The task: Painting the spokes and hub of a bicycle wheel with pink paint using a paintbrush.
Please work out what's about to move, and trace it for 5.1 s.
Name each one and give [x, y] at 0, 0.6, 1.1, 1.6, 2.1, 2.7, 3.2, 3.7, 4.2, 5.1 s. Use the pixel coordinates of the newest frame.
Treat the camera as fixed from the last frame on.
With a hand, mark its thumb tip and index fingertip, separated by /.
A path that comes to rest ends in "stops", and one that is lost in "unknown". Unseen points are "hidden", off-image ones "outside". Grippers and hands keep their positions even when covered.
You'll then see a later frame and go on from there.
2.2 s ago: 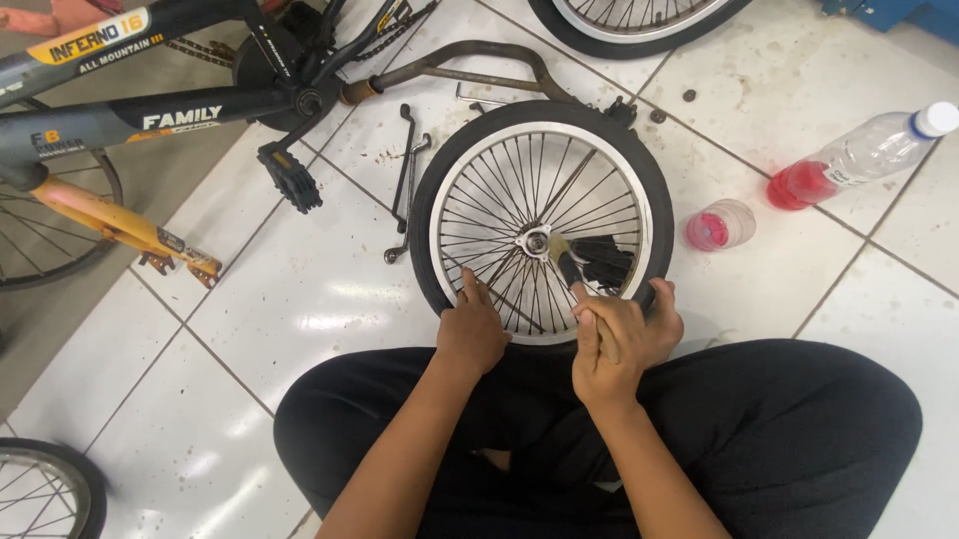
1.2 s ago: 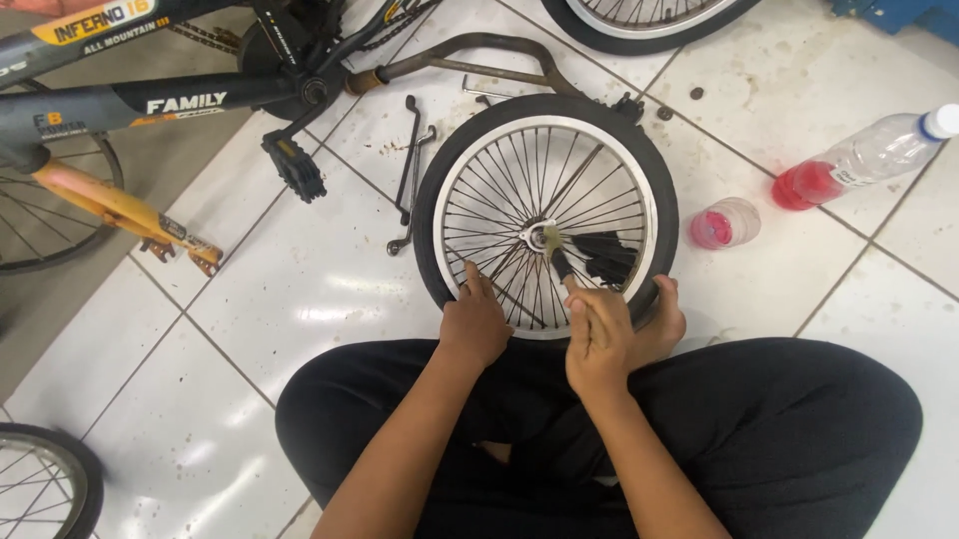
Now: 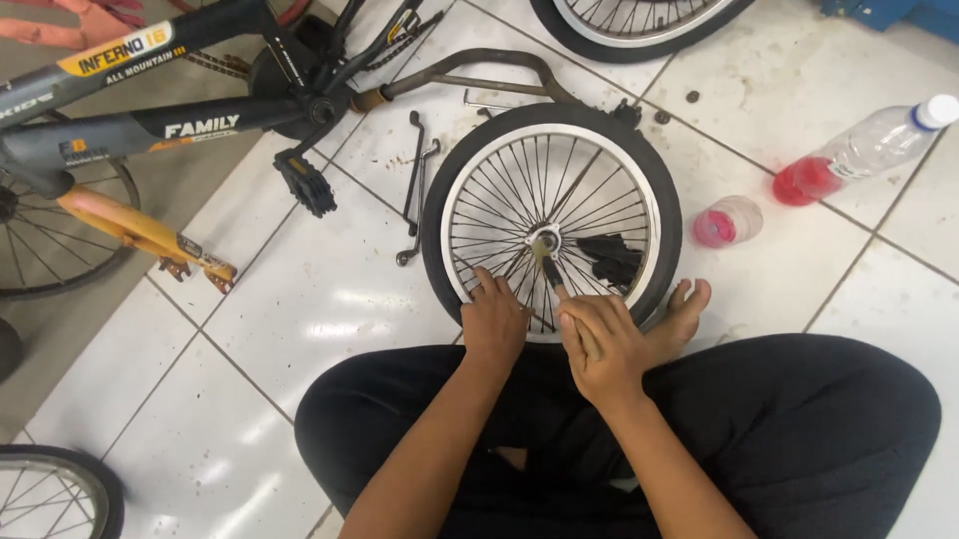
wooden-handled paintbrush: [559, 287] [558, 260] [573, 255] [574, 264] [545, 271] [541, 287] [550, 278] [558, 277] [556, 280] [550, 271]
small bicycle wheel with white rim and black spokes: [550, 231] [549, 216] [546, 209] [543, 202] stops
left hand: [535, 310]/[493, 286] [542, 294]/[495, 279] [530, 283]/[488, 266] [525, 292]/[487, 260] [548, 360]/[522, 327] [561, 362]/[543, 316] [556, 366]/[542, 341] [545, 365]/[538, 327] [563, 366]/[540, 324] [561, 361]/[536, 324]
right hand: [551, 308]/[553, 315] [552, 271]/[550, 270] [573, 271]/[571, 269] [572, 267]/[574, 270] [532, 289]/[541, 288] [536, 307]/[537, 300] [558, 309]/[559, 307] [571, 313]/[566, 307] [565, 306]/[557, 304] [566, 306]/[558, 302]

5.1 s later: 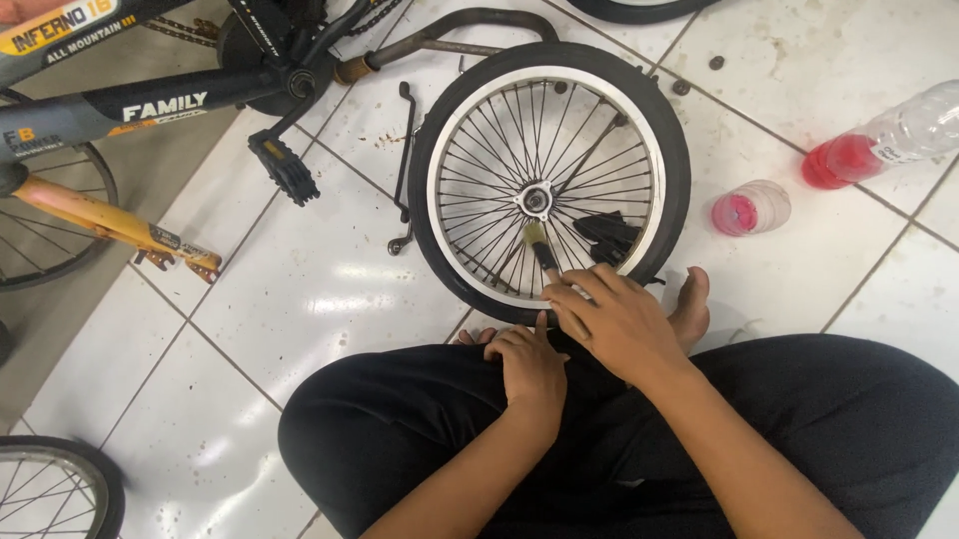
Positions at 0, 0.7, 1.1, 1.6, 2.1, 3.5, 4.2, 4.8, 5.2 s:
wooden-handled paintbrush: [551, 273] [536, 293] [535, 294] [539, 274] [542, 270] [533, 285] [552, 269] [527, 316] [547, 298]
left hand: [563, 358]/[537, 318] [568, 360]/[523, 331] [558, 360]/[529, 332] [557, 362]/[542, 323] [562, 360]/[541, 323] [559, 365]/[535, 338] [574, 368]/[545, 317] [561, 368]/[536, 349] [576, 365]/[542, 333]
right hand: [568, 311]/[560, 305] [546, 329]/[536, 315] [535, 323]/[532, 312] [541, 313]/[536, 300] [541, 301]/[537, 286] [533, 320]/[532, 310] [542, 299]/[552, 299] [528, 340]/[525, 346] [548, 326]/[540, 315]

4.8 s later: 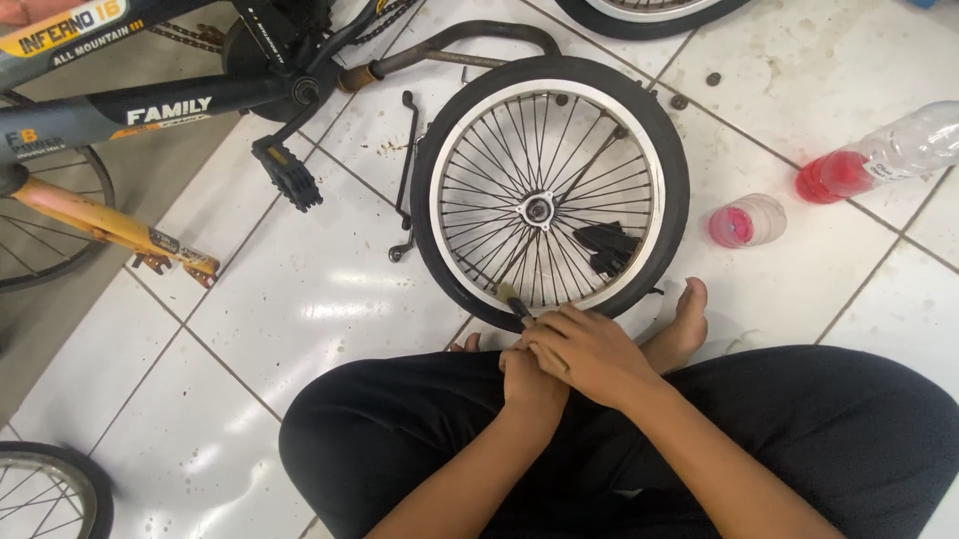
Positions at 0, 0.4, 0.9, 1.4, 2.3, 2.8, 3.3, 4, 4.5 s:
wooden-handled paintbrush: [527, 319] [547, 301] [556, 301] [567, 277] [600, 247] [590, 238] [596, 247] [557, 307] [559, 292]
left hand: [558, 370]/[533, 351] [573, 368]/[539, 335] [570, 364]/[542, 325] [570, 364]/[541, 325] [566, 366]/[538, 324] [565, 364]/[537, 322] [564, 364]/[539, 328] [570, 367]/[543, 333] [549, 361]/[542, 343]
right hand: [529, 342]/[526, 349] [549, 329]/[540, 317] [560, 326]/[552, 312] [574, 305]/[564, 285] [606, 279]/[592, 269] [591, 285]/[584, 259] [582, 299]/[584, 288] [554, 346]/[552, 330] [553, 333]/[555, 319]

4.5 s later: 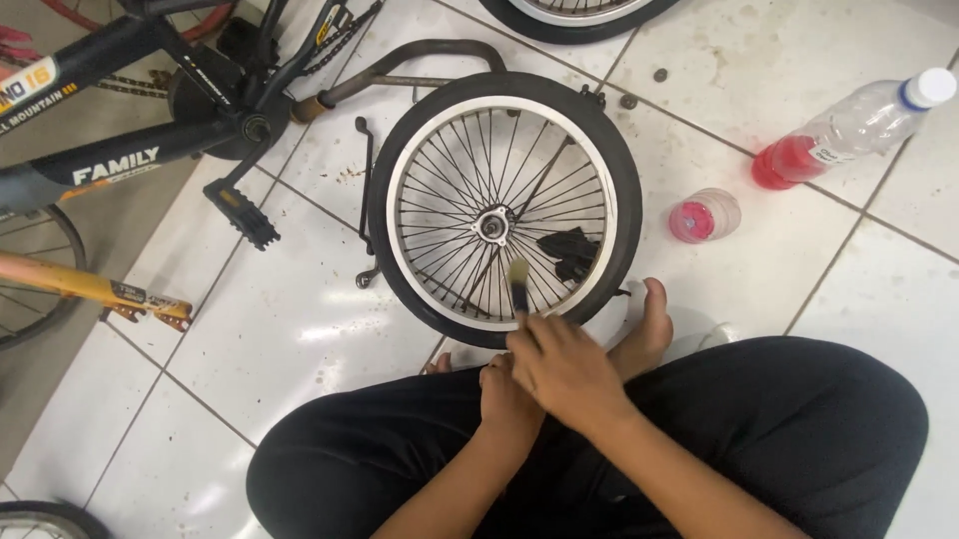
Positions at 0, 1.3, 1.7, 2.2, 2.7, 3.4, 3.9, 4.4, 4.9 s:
wooden-handled paintbrush: [521, 311] [533, 303] [541, 298] [562, 294] [559, 293] [558, 305] stops
black rag: [568, 252] [568, 252] [568, 252] [568, 252] [568, 252] [614, 284] [600, 296] [599, 318] [584, 320]
left hand: [529, 376]/[520, 359] [540, 376]/[514, 343] [534, 380]/[511, 346] [537, 323]/[566, 329] [572, 305]/[575, 316] [567, 309]/[563, 318] [568, 317]/[562, 324] [560, 314]/[553, 319] [562, 315]/[555, 320]
right hand: [519, 353]/[520, 339] [530, 339]/[528, 327] [533, 332]/[536, 327] [553, 331]/[554, 321] [631, 346]/[623, 307] [613, 301]/[631, 297] [598, 318]/[624, 298] [618, 345]/[620, 329] [602, 320]/[592, 301]

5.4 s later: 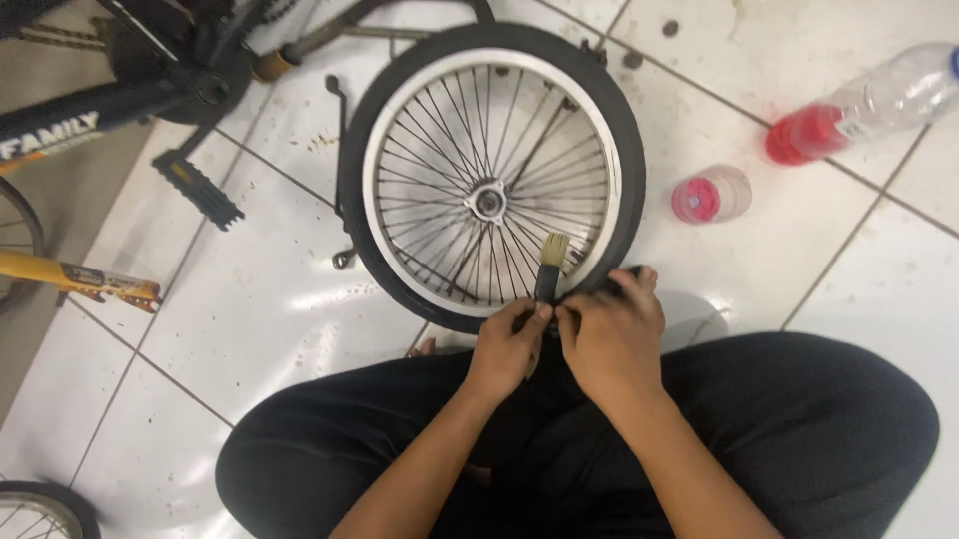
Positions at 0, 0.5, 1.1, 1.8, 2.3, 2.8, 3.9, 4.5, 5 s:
wooden-handled paintbrush: [544, 298] [508, 293] [512, 287] [483, 277] [461, 286] [448, 314] [447, 282] [400, 292] [422, 307]
black rag: [602, 293] [586, 311] stops
left hand: [544, 303]/[543, 310] [518, 295]/[519, 297] [499, 394]/[483, 365] [499, 400]/[476, 373] [504, 425]/[463, 392] [511, 425]/[459, 378] [507, 428]/[461, 397] [505, 424]/[460, 385] [504, 422]/[461, 389]
right hand: [558, 307]/[566, 301] [520, 330]/[517, 323] [521, 299]/[522, 287] [490, 319]/[487, 301] [472, 329]/[460, 315] [459, 344]/[448, 329] [457, 324]/[444, 311] [420, 324]/[408, 310] [441, 321]/[430, 315]

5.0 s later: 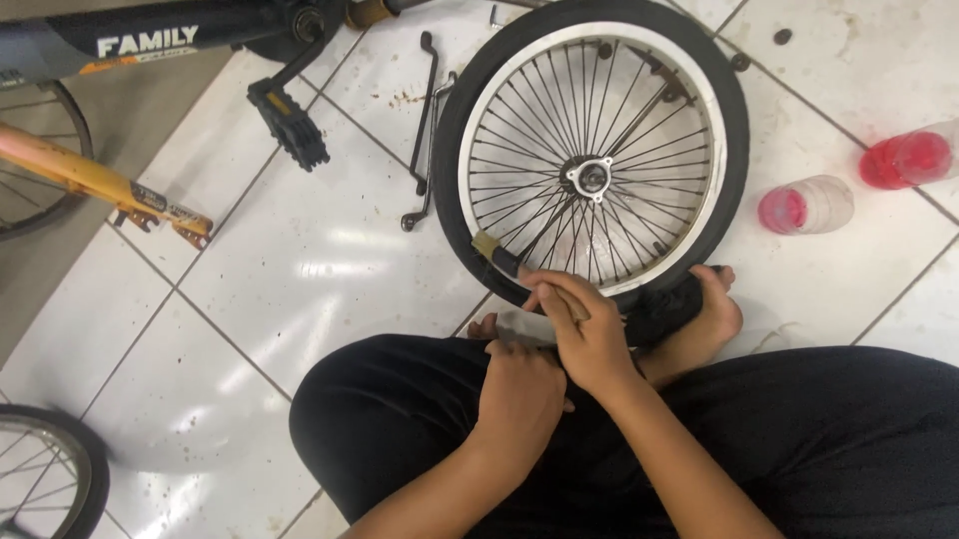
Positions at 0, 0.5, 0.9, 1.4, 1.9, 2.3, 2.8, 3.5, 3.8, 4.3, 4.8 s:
wooden-handled paintbrush: [524, 275] [552, 303] [596, 321] [634, 334] [613, 339] [603, 334] [606, 326] [625, 327] [632, 326] [691, 311] [672, 318]
left hand: [565, 409]/[525, 370] [553, 391]/[528, 387] [568, 407]/[537, 360] [567, 407]/[523, 357] [568, 410]/[533, 363] [569, 407]/[527, 342] [571, 410]/[524, 366] [569, 402]/[513, 357] [569, 404]/[526, 358] [576, 400]/[545, 350] [602, 398]/[630, 337]
right hand: [545, 292]/[529, 286] [568, 319]/[550, 312] [612, 339]/[596, 326] [646, 354]/[632, 341] [619, 362]/[609, 352] [614, 357]/[603, 349] [617, 348]/[606, 341] [631, 344]/[614, 338] [635, 345]/[624, 339] [680, 337]/[670, 329] [666, 346]/[659, 330]

